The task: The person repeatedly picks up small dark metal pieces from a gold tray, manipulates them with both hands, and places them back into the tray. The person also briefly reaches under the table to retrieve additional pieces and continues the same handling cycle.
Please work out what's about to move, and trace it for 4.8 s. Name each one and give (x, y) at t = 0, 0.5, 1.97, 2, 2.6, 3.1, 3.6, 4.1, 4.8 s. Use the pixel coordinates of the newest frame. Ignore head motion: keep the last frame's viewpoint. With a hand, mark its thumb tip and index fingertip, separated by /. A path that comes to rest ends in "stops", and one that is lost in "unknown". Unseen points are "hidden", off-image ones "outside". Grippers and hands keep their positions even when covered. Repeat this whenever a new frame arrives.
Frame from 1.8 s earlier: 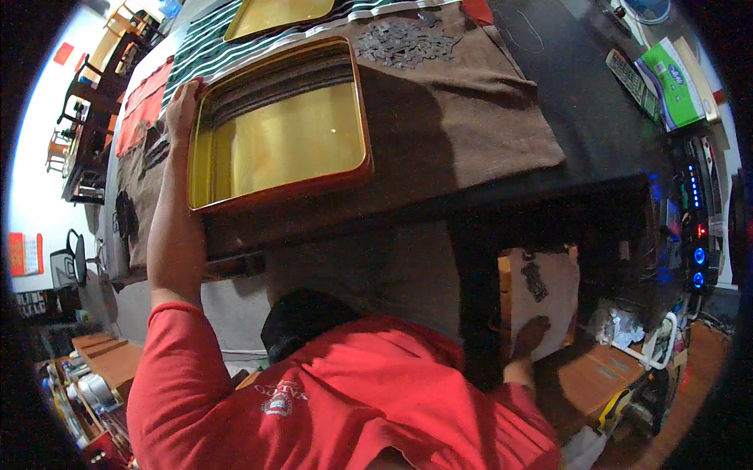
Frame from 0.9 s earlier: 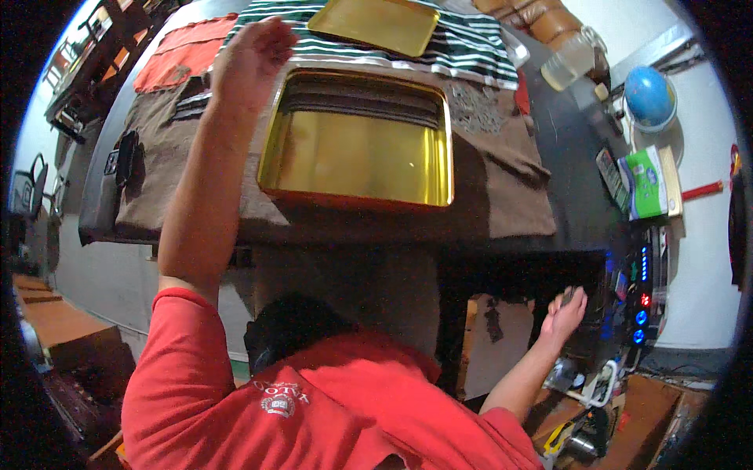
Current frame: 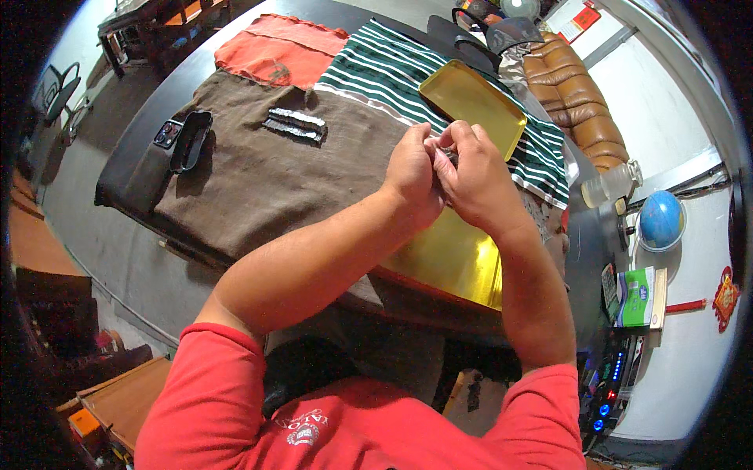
stack of small dark metal pieces: (448, 156) (449, 178) (467, 222) (466, 222) (465, 228) (458, 238) (464, 225) (466, 219) (473, 214)
left hand: (429, 126)/(461, 135) (446, 146)/(470, 153) (472, 220)/(487, 198) (471, 221)/(486, 199) (476, 225)/(487, 210) (481, 224)/(481, 222) (477, 235)/(483, 218) (473, 218)/(487, 200) (465, 197)/(488, 182)
right hand: (436, 150)/(446, 140) (490, 190)/(489, 171) (474, 235)/(476, 216) (474, 235)/(475, 218) (477, 238)/(475, 228) (474, 243)/(472, 233) (478, 233)/(479, 222) (474, 221)/(473, 201) (465, 230)/(474, 191)

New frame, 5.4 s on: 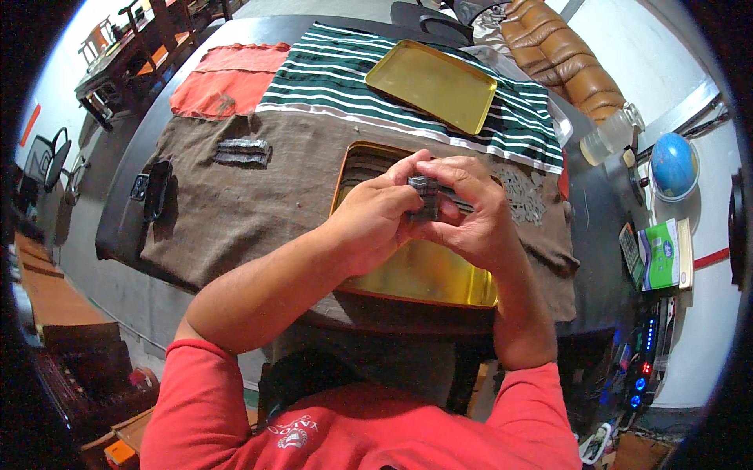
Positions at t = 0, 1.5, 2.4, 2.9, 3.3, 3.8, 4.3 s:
stack of small dark metal pieces: (424, 199) (431, 202) (411, 178) (443, 207) (446, 204) (410, 186) (415, 190)
left hand: (424, 197)/(437, 160) (417, 201)/(439, 197) (421, 193)/(435, 170) (434, 220)/(442, 165) (439, 219)/(440, 238) (412, 198)/(414, 217) (410, 199)/(419, 213)
right hand: (422, 226)/(425, 167) (413, 235)/(429, 176) (469, 159)/(445, 173) (419, 215)/(426, 201) (424, 205)/(434, 203) (457, 161)/(456, 193) (432, 187)/(423, 183)

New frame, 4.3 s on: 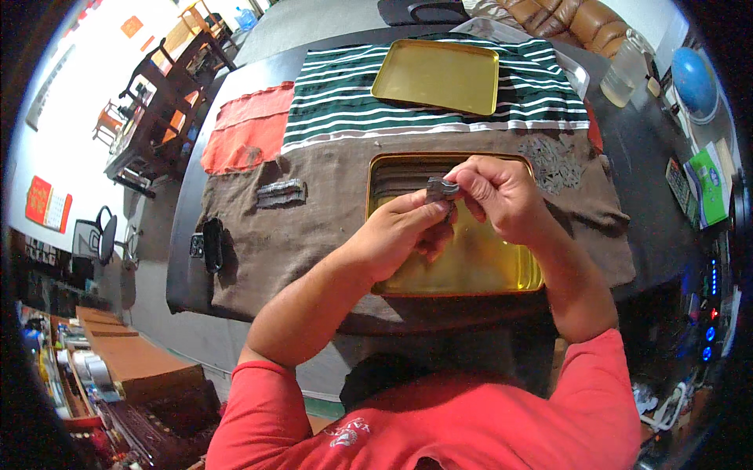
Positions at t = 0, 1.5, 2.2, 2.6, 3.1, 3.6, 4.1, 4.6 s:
stack of small dark metal pieces: (441, 190) (444, 207) (441, 206) (440, 208) (440, 209) (444, 205) (446, 221) (436, 203)
left hand: (439, 200)/(452, 211) (432, 204)/(460, 226) (435, 213)/(459, 226) (430, 221)/(460, 226) (438, 208)/(459, 225) (438, 205)/(458, 205) (431, 209)/(451, 203) (416, 192)/(456, 187)
right hand: (454, 185)/(447, 181) (452, 207)/(437, 185) (451, 206)/(437, 186) (451, 205)/(438, 186) (451, 208)/(437, 187) (441, 244)/(429, 167) (443, 241)/(423, 189) (447, 233)/(441, 171)

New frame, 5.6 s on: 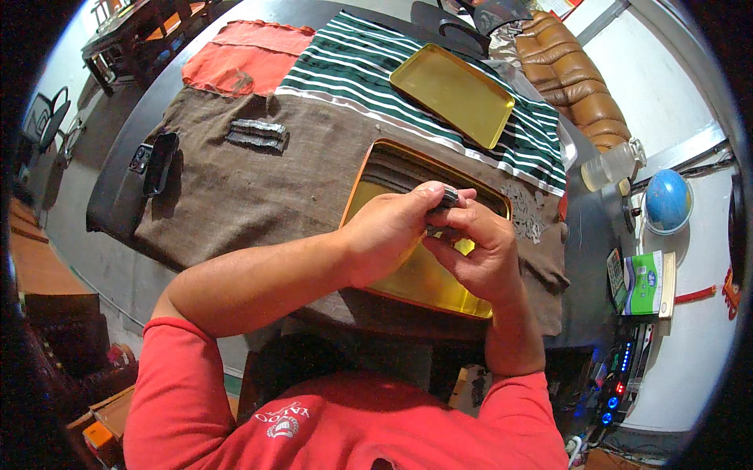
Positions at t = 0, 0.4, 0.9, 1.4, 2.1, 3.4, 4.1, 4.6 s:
stack of small dark metal pieces: (445, 202) (448, 205) (439, 203) (415, 227) (422, 199) (436, 222) stops
left hand: (436, 183)/(467, 199) (442, 187)/(467, 199) (431, 189)/(454, 194) (422, 230)/(445, 203) (417, 191)/(443, 204) (417, 192)/(467, 224) stops
right hand: (431, 243)/(434, 222) (427, 246)/(434, 226) (427, 240)/(429, 224) (430, 229)/(423, 221) (477, 188)/(454, 168) (454, 194)/(444, 180) (451, 201)/(442, 185) (457, 192)/(448, 179)

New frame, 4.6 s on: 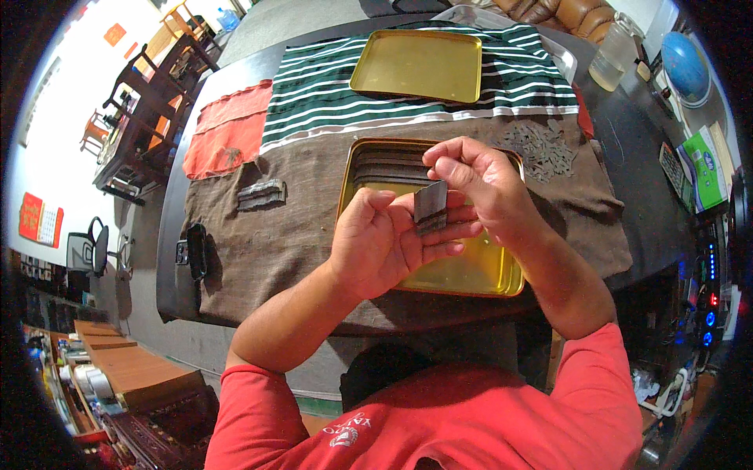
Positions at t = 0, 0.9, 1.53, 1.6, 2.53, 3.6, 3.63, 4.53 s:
stack of small dark metal pieces: (431, 207) (425, 202) (413, 195) (411, 195) (419, 198) (429, 211) (430, 211) (416, 196)
left hand: (393, 189)/(460, 195) (388, 184)/(459, 188) (410, 191)/(437, 166) (413, 192)/(435, 164) (435, 212)/(428, 155) (443, 227)/(435, 159) (443, 228)/(435, 159) (399, 187)/(416, 154)
right hand: (436, 170)/(428, 159) (422, 216)/(417, 166) (433, 187)/(430, 149) (444, 163)/(436, 147) (437, 185)/(435, 184) (438, 175)/(438, 199) (439, 174)/(439, 198) (428, 222)/(418, 170)

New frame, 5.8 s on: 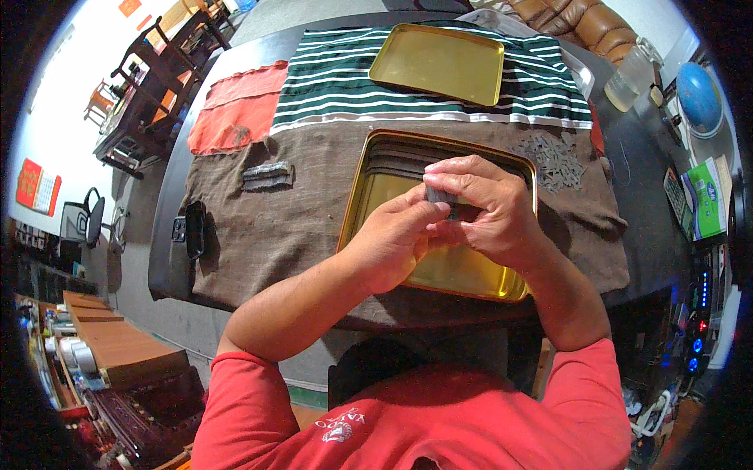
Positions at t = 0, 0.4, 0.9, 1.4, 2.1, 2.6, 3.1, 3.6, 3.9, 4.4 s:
stack of small dark metal pieces: (440, 199) (439, 198) (441, 200) (442, 207) (459, 229) (453, 226) (456, 227) (441, 185) (421, 185) (437, 204)
left hand: (438, 205)/(455, 191) (447, 209)/(463, 206) (425, 208)/(429, 186) (427, 210)/(438, 180) (445, 204)/(431, 219) (441, 200)/(427, 216) (434, 184)/(430, 204) (429, 186)/(457, 182) (410, 177)/(440, 166) (417, 196)/(450, 190)
right hand: (436, 229)/(430, 181) (438, 220)/(430, 170) (453, 228)/(434, 193) (435, 233)/(433, 217) (440, 250)/(440, 239) (438, 253)/(438, 238) (438, 248)/(437, 231) (445, 219)/(436, 187) (437, 230)/(429, 178) (437, 238)/(424, 176)

